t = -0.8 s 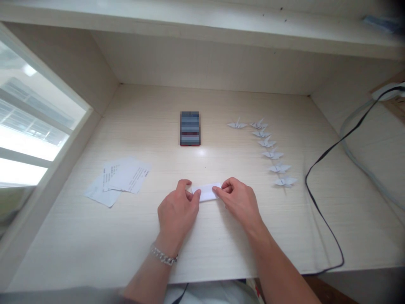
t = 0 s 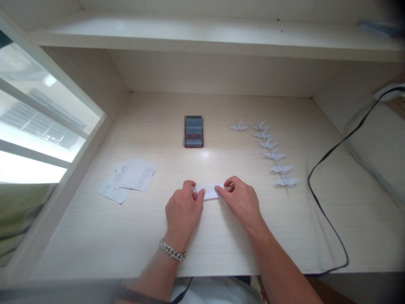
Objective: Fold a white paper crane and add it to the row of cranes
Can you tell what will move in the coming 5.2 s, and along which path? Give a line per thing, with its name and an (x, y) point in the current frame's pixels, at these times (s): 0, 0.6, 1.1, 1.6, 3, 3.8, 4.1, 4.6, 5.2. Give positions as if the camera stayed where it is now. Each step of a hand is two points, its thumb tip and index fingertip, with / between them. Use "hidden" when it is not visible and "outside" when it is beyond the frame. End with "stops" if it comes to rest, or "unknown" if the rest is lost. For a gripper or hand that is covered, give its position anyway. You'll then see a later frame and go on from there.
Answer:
folded white paper: (209, 192) (210, 192) (208, 193) (211, 193) (200, 193) (204, 193) stops
left hand: (201, 192)/(195, 186) (209, 193)/(201, 191) (206, 200)/(201, 186) (209, 199)/(204, 188) (203, 182)/(203, 183) stops
right hand: (221, 188)/(225, 188) (220, 191)/(222, 190) (220, 193)/(222, 192) (220, 194)/(222, 191) (204, 179)/(208, 171) (206, 177)/(206, 175) stops

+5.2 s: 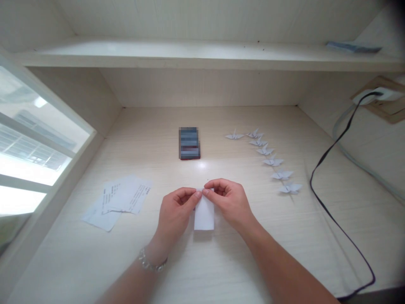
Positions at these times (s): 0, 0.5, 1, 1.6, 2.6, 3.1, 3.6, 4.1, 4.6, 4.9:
folded white paper: (204, 212) (204, 212) (203, 209) (201, 207) (205, 196) (202, 191) (202, 191) (202, 190) stops
right hand: (204, 192)/(204, 189) (204, 192)/(204, 189) (206, 188)/(213, 188) (204, 186)/(204, 190) (207, 187)/(207, 189) (199, 196)/(201, 196) (200, 196)/(201, 196) (201, 196)/(201, 195) (206, 187)/(204, 196) (204, 187)/(204, 192)

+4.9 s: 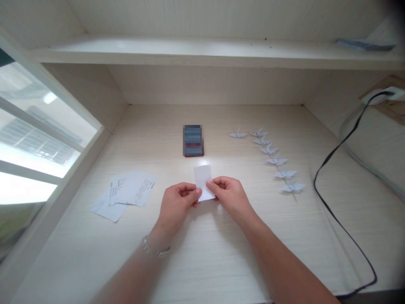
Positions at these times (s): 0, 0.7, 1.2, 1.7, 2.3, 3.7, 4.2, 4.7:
folded white paper: (204, 183) (198, 193) (200, 197) (201, 194) (205, 206) (209, 204) (201, 200) (200, 200)
right hand: (207, 183)/(207, 188) (206, 192)/(207, 196) (208, 189)/(208, 194) (211, 185)/(210, 191) (209, 197)/(207, 199) (216, 187)/(216, 191) (210, 191)/(208, 191) (212, 190)/(209, 189)

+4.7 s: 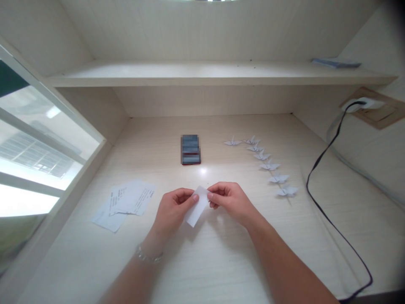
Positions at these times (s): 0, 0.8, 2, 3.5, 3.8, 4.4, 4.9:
folded white paper: (197, 206) (202, 194) (195, 204) (195, 210) stops
left hand: (197, 197)/(199, 195) (191, 190)/(191, 194) (197, 198)/(196, 197) (198, 201)/(201, 199) (196, 199)/(200, 196) (193, 196)/(198, 190) (198, 199)/(197, 192)
right hand: (208, 196)/(205, 195) (210, 186)/(210, 187) (206, 197)/(203, 196) (204, 203)/(201, 201) (205, 202)/(202, 201) (203, 201)/(202, 200) (200, 201)/(200, 201)

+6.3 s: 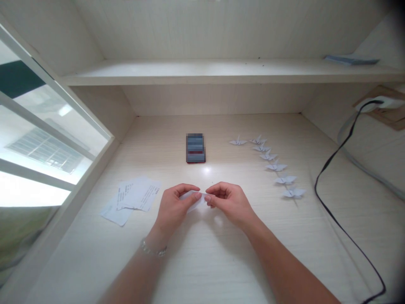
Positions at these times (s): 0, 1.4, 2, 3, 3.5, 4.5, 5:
left hand: (201, 195)/(199, 191) (203, 194)/(201, 188) (202, 195)/(199, 188) (199, 190)/(197, 189) (201, 192)/(200, 188) (204, 197)/(205, 198) (204, 197)/(206, 194)
right hand: (206, 198)/(206, 194) (205, 198)/(208, 192) (206, 196)/(208, 192) (208, 192)/(207, 187) (210, 190)/(209, 187) (208, 198)/(208, 195) (211, 197)/(207, 193)

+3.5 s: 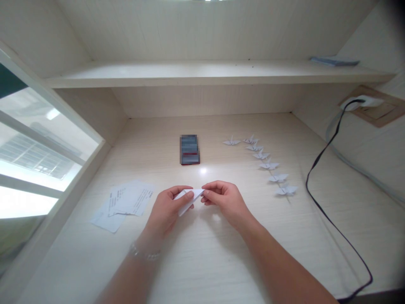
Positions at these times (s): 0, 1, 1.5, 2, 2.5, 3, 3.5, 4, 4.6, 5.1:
folded white paper: (190, 199) (191, 205) (192, 206) (192, 206) (193, 205) (195, 206) (193, 208) stops
left hand: (195, 194)/(194, 190) (197, 198)/(198, 199) (198, 199)/(199, 196) (197, 199)/(199, 196) (197, 200)/(198, 199) (198, 203)/(203, 202) (197, 201)/(201, 199) (198, 200)/(201, 198) (189, 195)/(195, 190) (196, 200)/(197, 195)
right hand: (204, 192)/(203, 189) (202, 200)/(201, 196) (204, 199)/(201, 194) (205, 197)/(201, 192) (206, 197)/(202, 193) (204, 200)/(201, 198) (202, 198)/(201, 197) (203, 196)/(201, 196) (203, 193)/(201, 192) (199, 199)/(197, 199)

